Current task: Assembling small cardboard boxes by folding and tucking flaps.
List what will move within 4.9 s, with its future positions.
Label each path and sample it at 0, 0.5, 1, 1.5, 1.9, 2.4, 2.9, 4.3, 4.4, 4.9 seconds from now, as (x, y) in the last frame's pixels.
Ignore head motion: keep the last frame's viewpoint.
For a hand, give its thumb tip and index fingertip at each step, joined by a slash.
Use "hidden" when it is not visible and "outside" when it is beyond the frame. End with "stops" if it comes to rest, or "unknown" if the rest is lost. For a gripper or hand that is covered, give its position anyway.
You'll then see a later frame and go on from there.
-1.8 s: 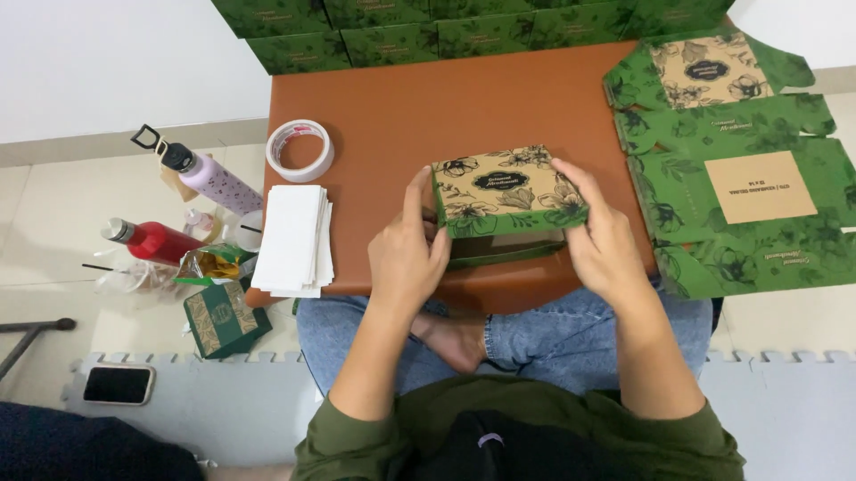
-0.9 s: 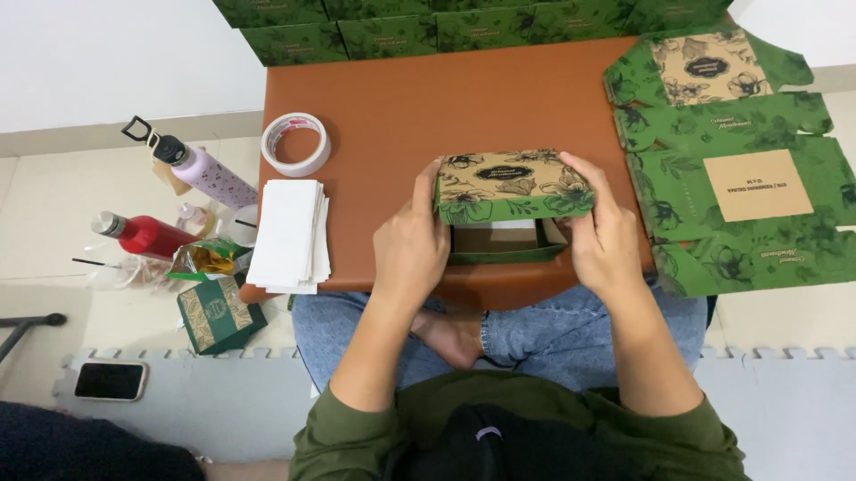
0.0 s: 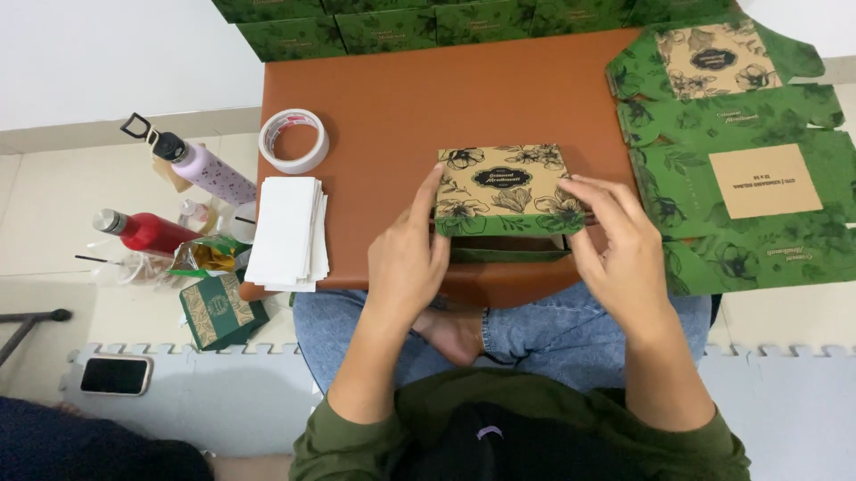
green and tan floral cardboard box: (504, 198) (500, 199) (498, 198) (499, 198) (498, 199) (497, 198) (420, 11) outside outside hidden
left hand: (436, 234)/(438, 165) (432, 234)/(440, 166) (430, 243)/(426, 178) (444, 245)/(446, 229) (447, 250)/(441, 240) (438, 249)/(441, 247) (360, 108)/(348, 56) outside outside (503, 307)/(502, 247)
right hand: (580, 222)/(557, 184) (573, 224)/(549, 190) (580, 239)/(554, 203) (564, 246)/(561, 234) (568, 244)/(558, 242) (558, 255)/(555, 244) (509, 102)/(524, 59) outside outside (528, 282)/(541, 229)

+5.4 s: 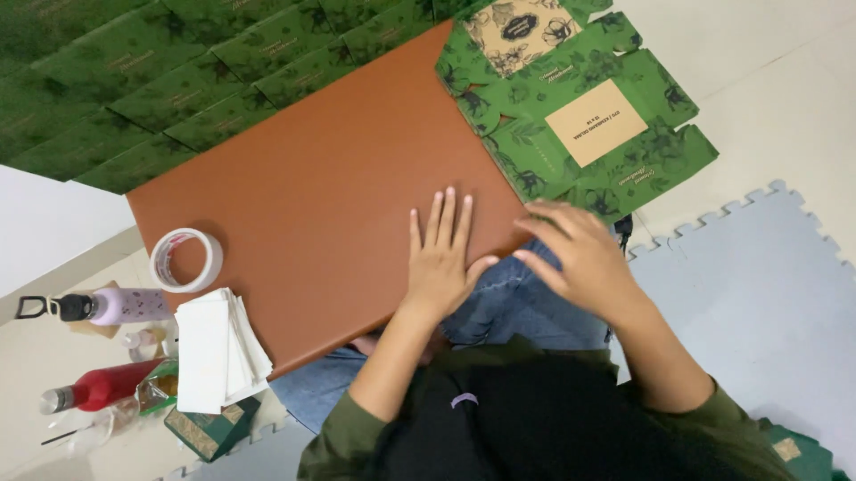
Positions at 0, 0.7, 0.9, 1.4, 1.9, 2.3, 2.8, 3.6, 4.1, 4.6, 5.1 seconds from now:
green and tan die-cut cardboard box blank: (575, 102) (575, 102) (568, 103) (629, 70) (399, 218) (321, 246) (317, 223) (339, 241) (357, 250) stops
left hand: (499, 261)/(470, 201) (546, 236)/(496, 167) (545, 238)/(494, 169) (537, 234)/(484, 169) (416, 352)/(419, 334) (336, 352)/(351, 351) (323, 321)/(319, 297) (328, 355)/(337, 335) (308, 303)/(278, 289) (315, 302)/(289, 285) (303, 299)/(283, 282)
right hand: (520, 258)/(516, 221) (554, 263)/(560, 203) (566, 244)/(562, 204) (716, 149)/(711, 104) (518, 244)/(511, 249) (445, 341)/(436, 320) (346, 362)/(330, 300) (481, 293)/(431, 263) (439, 227)/(442, 191) (343, 301)/(338, 258) (397, 258)/(382, 220)

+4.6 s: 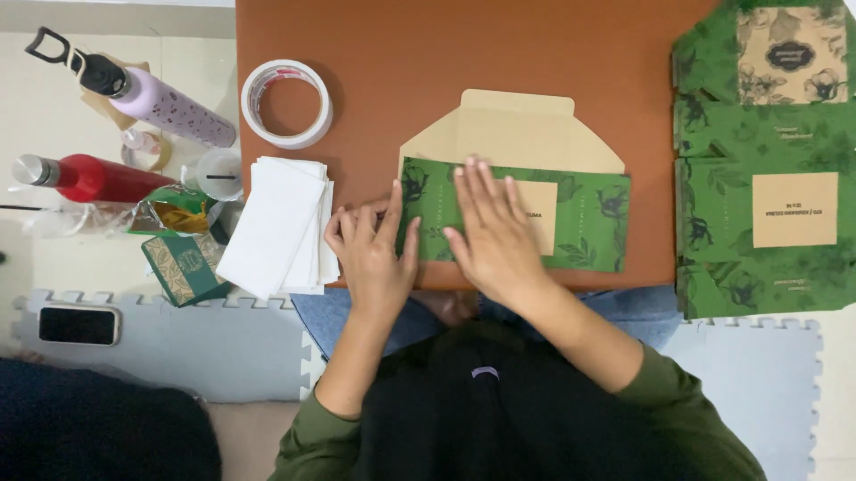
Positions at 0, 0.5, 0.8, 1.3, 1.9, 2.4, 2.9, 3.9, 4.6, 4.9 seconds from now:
green and tan die-cut cardboard box blank: (514, 198) (514, 192) (516, 184) (498, 200) (499, 201) (501, 202) (517, 194) (466, 229) (480, 202) (510, 131)
left hand: (417, 215)/(403, 182) (412, 207)/(403, 177) (452, 183)/(430, 132) (513, 230)/(490, 165) (512, 227)/(492, 164) (514, 228)/(502, 165) (506, 262)/(520, 253) (427, 294)/(441, 281) (499, 292)/(496, 272) (527, 287)/(545, 229)
right hand: (446, 229)/(460, 175) (537, 220)/(544, 167) (558, 231)/(587, 185) (533, 280)/(590, 205) (514, 171)/(544, 109) (577, 271)/(600, 230) (646, 191)/(655, 183) (456, 198)/(453, 137) (592, 190)/(602, 182) (662, 6)/(660, 1)

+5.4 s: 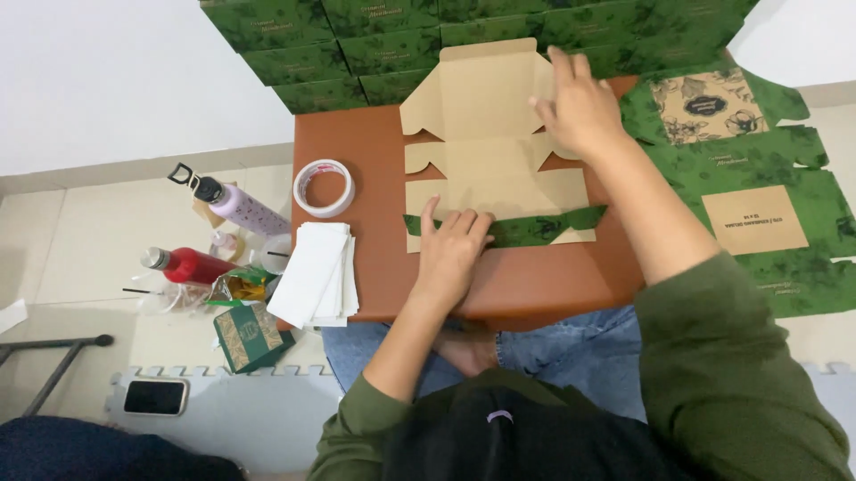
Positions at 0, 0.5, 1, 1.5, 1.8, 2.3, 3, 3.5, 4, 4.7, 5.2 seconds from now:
green and tan die-cut cardboard box blank: (495, 160) (495, 172) (498, 176) (492, 177) (488, 180) (486, 178) (482, 181) (484, 177) (487, 177) stops
left hand: (485, 236)/(485, 219) (499, 279)/(500, 270) (512, 292)/(494, 275) (535, 265)/(506, 204) (536, 266)/(513, 203) (542, 270)/(519, 226) (540, 267)/(518, 228) (540, 270)/(516, 231) (426, 296)/(408, 259) (466, 278)/(444, 256) (465, 279)/(453, 240)
right hand: (539, 102)/(557, 49) (570, 281)/(556, 267) (547, 283)/(541, 275) (540, 278)/(557, 242) (539, 278)/(542, 254) (550, 228)/(533, 205) (527, 193)/(523, 159) (524, 213)/(521, 177) (526, 231)/(529, 199) (520, 235)/(521, 200) (522, 234)/(515, 190)

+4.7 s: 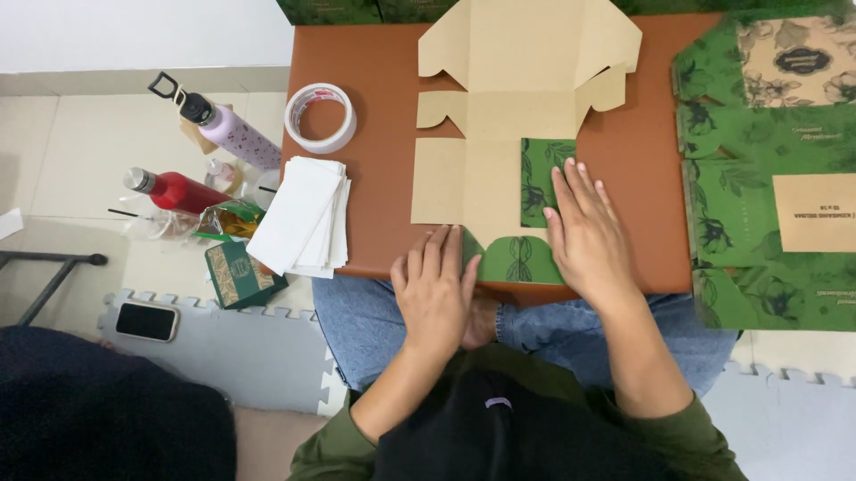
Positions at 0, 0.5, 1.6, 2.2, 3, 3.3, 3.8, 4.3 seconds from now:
green and tan die-cut cardboard box blank: (519, 144) (524, 139) (524, 132) (510, 186) (523, 184) (528, 179) (540, 170) (528, 180)
left hand: (482, 254)/(460, 228) (480, 255)/(471, 211) (491, 135)/(485, 94) (481, 165)/(452, 149) (487, 131)/(482, 98) (506, 87)/(504, 54) (451, 94)/(431, 74) (425, 150)/(423, 107)
right hand: (548, 212)/(555, 172) (551, 210)/(551, 159) (549, 214)/(516, 187) (591, 228)/(572, 199) (583, 119)/(565, 85) (591, 80)/(571, 48) (691, 122)/(688, 65) (632, 297)/(628, 286)

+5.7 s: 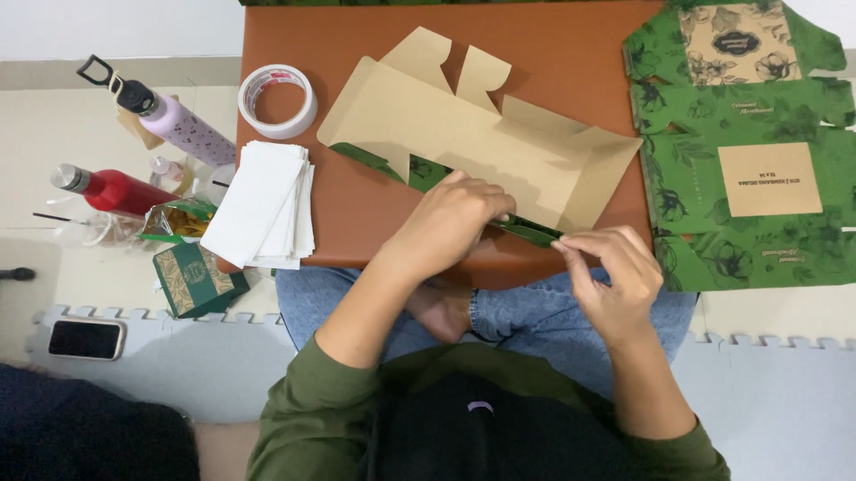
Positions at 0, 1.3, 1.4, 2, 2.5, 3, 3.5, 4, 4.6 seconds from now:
green and tan die-cut cardboard box blank: (481, 150) (494, 166) (488, 175) (488, 165) (492, 168) (490, 165) (490, 162) (492, 161) (483, 152)
left hand: (509, 208)/(503, 224) (472, 294)/(495, 260) (463, 316)/(475, 305) (444, 264)/(442, 255) (455, 264)/(451, 262) (453, 260)/(450, 261) (462, 246)/(442, 247) stops
right hand: (564, 234)/(563, 241) (525, 329)/(526, 310) (504, 346)/(494, 305) (481, 239)/(487, 236) (482, 240)/(478, 233) (490, 231)/(470, 227) (555, 228)/(553, 204) (546, 207)/(532, 221) (465, 221)/(470, 229)

